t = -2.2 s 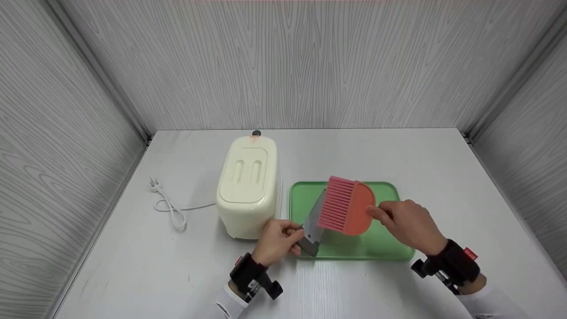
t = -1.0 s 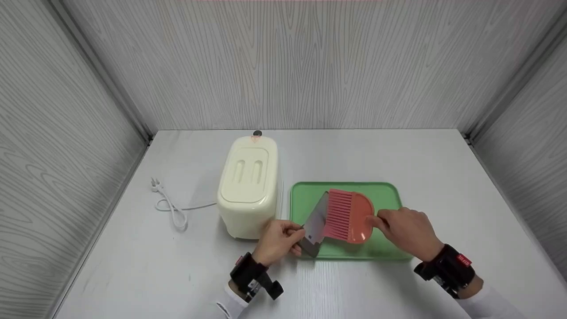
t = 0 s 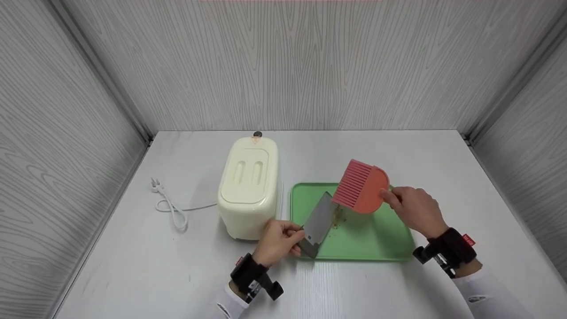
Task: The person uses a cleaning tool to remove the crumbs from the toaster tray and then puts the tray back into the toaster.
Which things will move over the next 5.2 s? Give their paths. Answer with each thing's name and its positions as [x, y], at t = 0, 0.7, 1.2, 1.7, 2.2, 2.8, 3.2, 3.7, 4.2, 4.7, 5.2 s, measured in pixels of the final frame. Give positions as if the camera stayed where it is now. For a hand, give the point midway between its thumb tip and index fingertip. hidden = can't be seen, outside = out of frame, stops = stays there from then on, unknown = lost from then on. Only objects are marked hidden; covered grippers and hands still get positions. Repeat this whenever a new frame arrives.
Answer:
orange brush with pink bristles: [366, 188] [359, 209] [375, 201] [355, 209] [343, 222] [354, 210] [365, 202] [365, 194] [361, 201] [371, 196] [361, 187]
right hand: [383, 200] [379, 214] [393, 210] [378, 216] [365, 226] [374, 217] [384, 211] [384, 204] [379, 208] [389, 206] [380, 198]

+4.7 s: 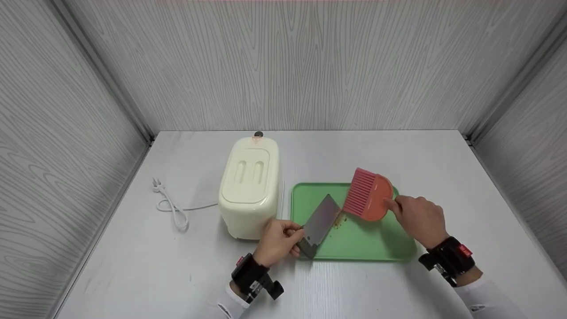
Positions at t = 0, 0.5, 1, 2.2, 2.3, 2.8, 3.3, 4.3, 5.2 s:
orange brush with pink bristles: [372, 196] [362, 187] [365, 198] [347, 222] [348, 221] [357, 211] [367, 201] [350, 209] [357, 213]
right hand: [390, 206] [381, 198] [381, 206] [368, 228] [369, 227] [377, 218] [385, 211] [373, 221] [377, 221]

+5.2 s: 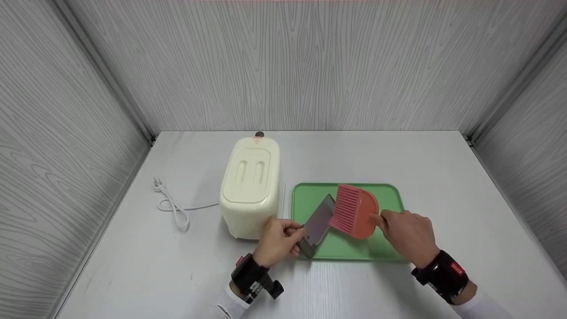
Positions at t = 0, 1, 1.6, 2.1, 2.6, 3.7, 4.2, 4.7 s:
orange brush with pink bristles: [358, 213] [367, 196] [362, 186] [365, 201] [364, 202] [357, 211] [365, 203] [372, 195]
right hand: [377, 221] [387, 209] [380, 199] [382, 211] [385, 215] [375, 219] [382, 212] [391, 208]

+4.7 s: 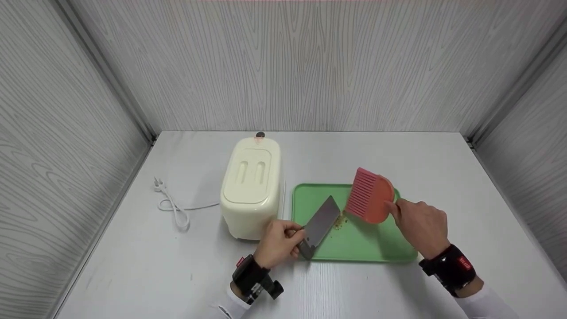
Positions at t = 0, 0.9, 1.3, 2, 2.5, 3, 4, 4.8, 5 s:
orange brush with pink bristles: [373, 197] [370, 193] [360, 195] [366, 197] [372, 198] [345, 208] [378, 195] [342, 230] [341, 235]
metal toaster crumb tray: [320, 226] [320, 228] [320, 228] [321, 229] [318, 227] [315, 233] [323, 229] [309, 239] [308, 238]
right hand: [391, 210] [388, 210] [379, 210] [384, 211] [390, 213] [366, 218] [391, 208] [366, 240] [365, 243]

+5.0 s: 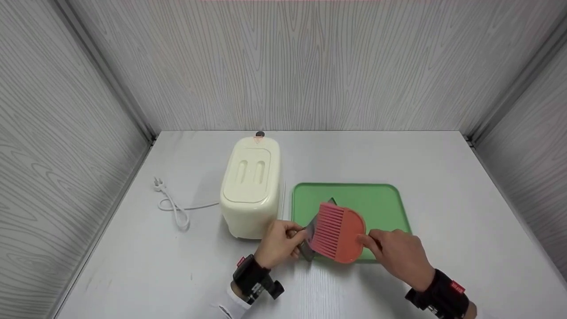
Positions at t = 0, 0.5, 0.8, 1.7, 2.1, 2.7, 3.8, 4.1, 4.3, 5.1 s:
orange brush with pink bristles: [341, 234] [351, 229] [358, 221] [385, 200] [393, 206] [405, 201] [431, 194] [433, 198] [433, 199] [430, 202]
metal toaster crumb tray: [308, 237] [316, 230] [319, 229] [322, 228] [322, 228] [317, 224] stops
left hand: [305, 229] [305, 230] [305, 230] [305, 230] [303, 231] [296, 232] stops
right hand: [365, 242] [373, 237] [379, 230] [403, 217] [411, 221] [420, 216] [441, 208] [444, 212] [444, 212] [445, 217]

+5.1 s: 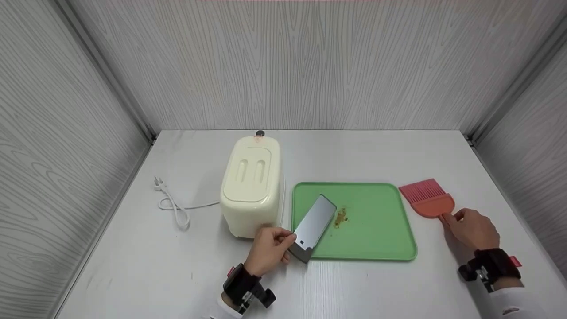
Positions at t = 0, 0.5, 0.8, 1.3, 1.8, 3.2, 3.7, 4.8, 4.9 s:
metal toaster crumb tray: [315, 226] [314, 221] [315, 220] [317, 217] [320, 217] [318, 217] [309, 230] [286, 260] [285, 263]
left hand: [293, 233] [293, 231] [295, 231] [297, 230] [302, 232] [297, 224] [276, 222] [254, 198] [254, 198]
right hand: [445, 216] [431, 209] [409, 208] [367, 218] [331, 230] [313, 242] [307, 257] [286, 289] [287, 292]

